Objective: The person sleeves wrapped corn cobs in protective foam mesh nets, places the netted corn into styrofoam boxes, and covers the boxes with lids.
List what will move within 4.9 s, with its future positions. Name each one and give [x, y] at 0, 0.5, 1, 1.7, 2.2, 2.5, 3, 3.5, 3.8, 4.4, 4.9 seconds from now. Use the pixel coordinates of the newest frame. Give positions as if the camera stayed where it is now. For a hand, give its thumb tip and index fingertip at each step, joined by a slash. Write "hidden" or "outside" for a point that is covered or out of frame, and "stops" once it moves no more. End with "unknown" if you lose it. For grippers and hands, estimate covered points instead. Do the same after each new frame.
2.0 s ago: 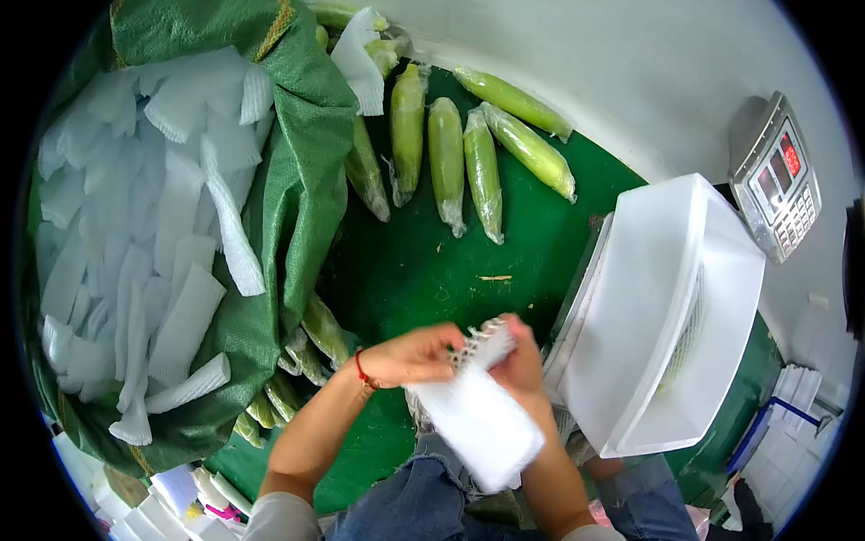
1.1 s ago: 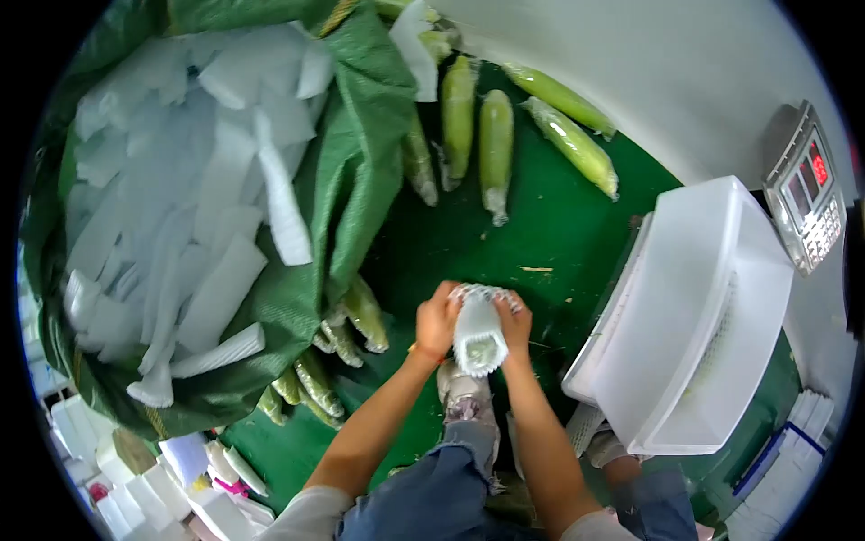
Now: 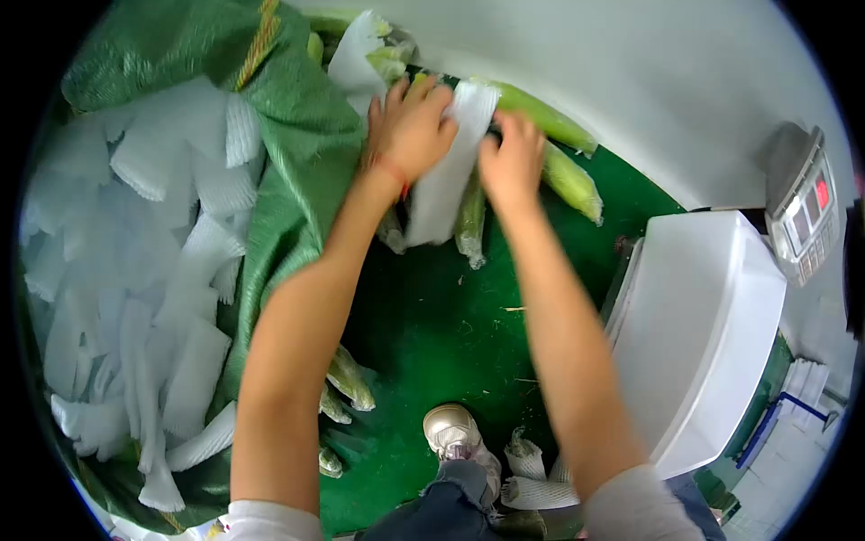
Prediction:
wrapped corn cob: [420, 135] [409, 229] [393, 329] [482, 467] [474, 445] [471, 505] [457, 475] [444, 471] [400, 431] [413, 436] [413, 436]
wrapped corn cob: [472, 210] [480, 276] [442, 370] stops
wrapped corn cob: [568, 179] [559, 281] [508, 354] stops
wrapped corn cob: [541, 116] [503, 200] [477, 303] stops
white foam net sleeve: [449, 165] [444, 268] [448, 387] [523, 419] [523, 419] [523, 419] [523, 419] [523, 419] [487, 406] [509, 492] [496, 435]
left hand: [446, 119]/[443, 105] [436, 232]/[427, 226] [439, 399]/[427, 392] [446, 458]/[411, 420] [419, 440]/[412, 428] [468, 449]/[484, 440] [440, 400]/[448, 388] [406, 420]/[430, 408] [425, 404]/[418, 387] [492, 460]/[485, 456] [433, 441]/[437, 425]
right hand: [487, 138]/[497, 116] [490, 219]/[513, 184] [458, 361]/[462, 325] [468, 492]/[493, 424] [469, 493]/[501, 431] [474, 522]/[486, 453] [461, 517]/[459, 461] [495, 454]/[428, 490] [483, 423]/[493, 399] [502, 466]/[495, 441] [481, 459]/[479, 433]

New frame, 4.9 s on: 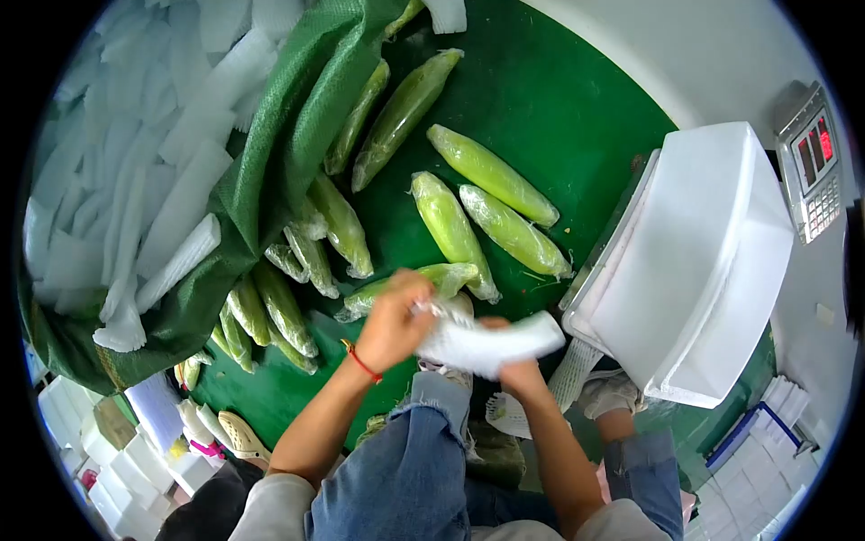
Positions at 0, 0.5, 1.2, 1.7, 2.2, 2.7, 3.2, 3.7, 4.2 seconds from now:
wrapped corn cob: [408, 289] [440, 314] [442, 310] [504, 375] [690, 308] hidden hidden hidden hidden
white foam net sleeve: [489, 341] [486, 385] [437, 298] [475, 361] [675, 296] hidden hidden hidden hidden
white foam net sleeve: hidden hidden hidden hidden hidden hidden [317, 225] [517, 386] [435, 341]
left hand: [429, 309]/[436, 288] [418, 338]/[428, 289] [414, 269]/[415, 265] [471, 278]/[471, 232] [609, 407]/[658, 371] [355, 150]/[364, 127] [268, 178]/[193, 134] [480, 349]/[490, 337] [422, 286]/[432, 244]
right hand: [476, 351]/[475, 324] [449, 312]/[456, 302] [462, 272]/[454, 267] [551, 325]/[503, 290] [715, 262]/[747, 233] [573, 397]/[581, 382] [627, 297]/[604, 256] [517, 310]/[497, 320] [471, 297]/[467, 255]

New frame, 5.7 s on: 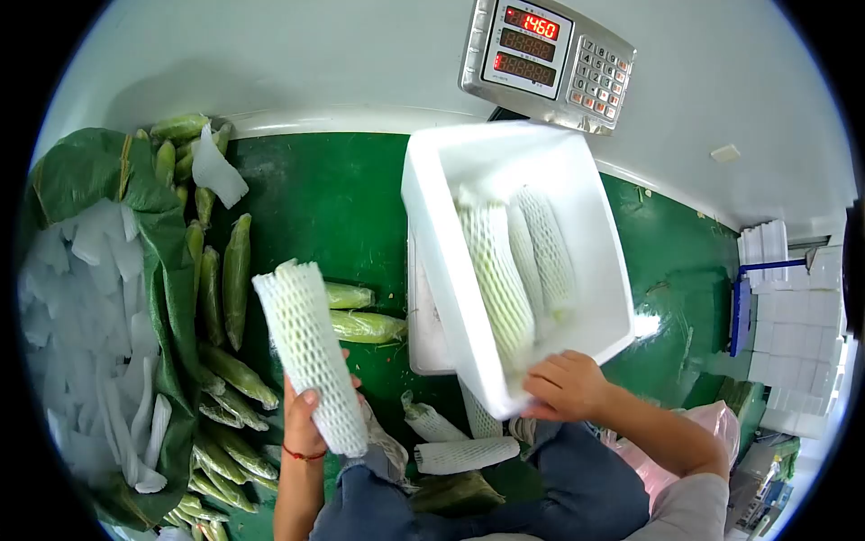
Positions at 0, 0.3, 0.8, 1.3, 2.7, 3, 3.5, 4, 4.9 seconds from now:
white styrofoam box: [516, 264] [530, 295] [518, 227] stops
wrapped corn cob: [496, 284] [496, 284] [496, 284] [538, 322] hidden hidden hidden hidden [490, 264]
wrapped corn cob: [308, 354] [318, 355] [493, 291] [535, 227] hidden hidden hidden hidden [495, 157]
wrapped corn cob: [362, 327] [362, 327] [362, 327] [362, 327] [318, 330] [299, 337] [296, 346] [291, 340] [326, 415]
white foam net sleeve: [496, 281] [496, 281] [496, 281] [538, 322] hidden hidden hidden hidden [490, 261]
white foam net sleeve: [308, 354] [318, 355] [479, 292] [527, 226] hidden hidden hidden hidden [495, 157]
white foam net sleeve: hidden hidden hidden hidden [191, 405] [355, 469] [420, 439] [357, 399] [330, 410]
left hand: [312, 392]/[315, 344] [319, 394]/[323, 347] [472, 384]/[476, 233] [518, 268]/[544, 241] [135, 376]/[117, 364] [347, 423]/[344, 413] [346, 431]/[358, 420] [301, 387]/[284, 345] [283, 361]/[309, 354]
right hand: [523, 411]/[536, 390] [574, 386]/[590, 381] [535, 244]/[521, 229] [539, 361]/[542, 302] [339, 349]/[334, 318] [305, 353]/[321, 325] [371, 376]/[364, 382] [325, 380]/[317, 347] [310, 356]/[313, 327]

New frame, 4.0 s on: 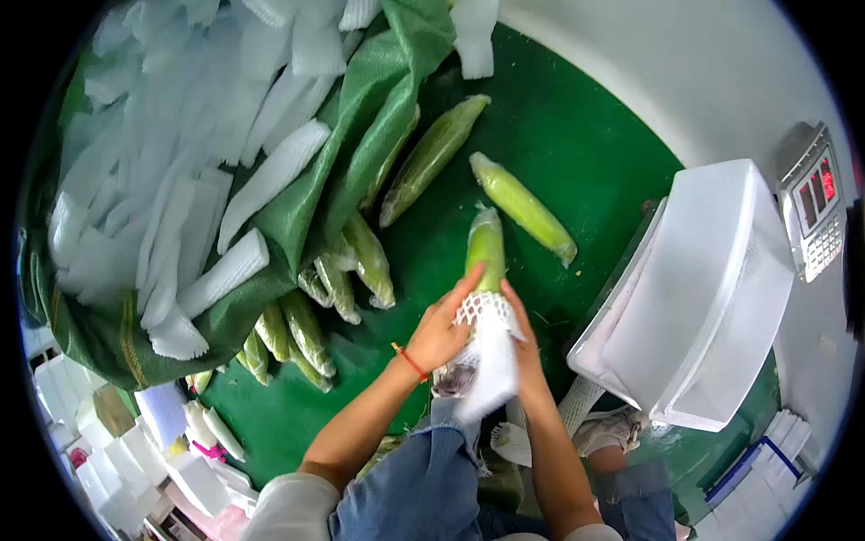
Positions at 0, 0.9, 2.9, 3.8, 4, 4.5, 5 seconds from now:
white styrofoam box: [705, 293] [705, 293] [705, 293] [705, 293] [705, 293] [705, 293] [706, 320]
wrapped corn cob: [485, 264] [488, 370] [725, 325] stops
long wrapped corn cob: [432, 157] [432, 157] [432, 157] [481, 320] [497, 314] [535, 414] [767, 444]
white foam net sleeve: [489, 352] [472, 357] [725, 325] stops
white foam net sleeve: hidden hidden [470, 381] [495, 383] [496, 314] [528, 405] [768, 437]
left hand: [465, 320]/[476, 265] [471, 285]/[500, 291] [465, 328]/[474, 314] [448, 320]/[465, 308] [469, 288]/[476, 276] [546, 377]/[572, 344] [692, 370]/[707, 371]
right hand: [493, 325]/[501, 285] [535, 309]/[544, 275] [492, 303]/[486, 293] [489, 333]/[490, 305] [516, 292]/[508, 283] [570, 458]/[681, 355] [785, 441]/[776, 408]

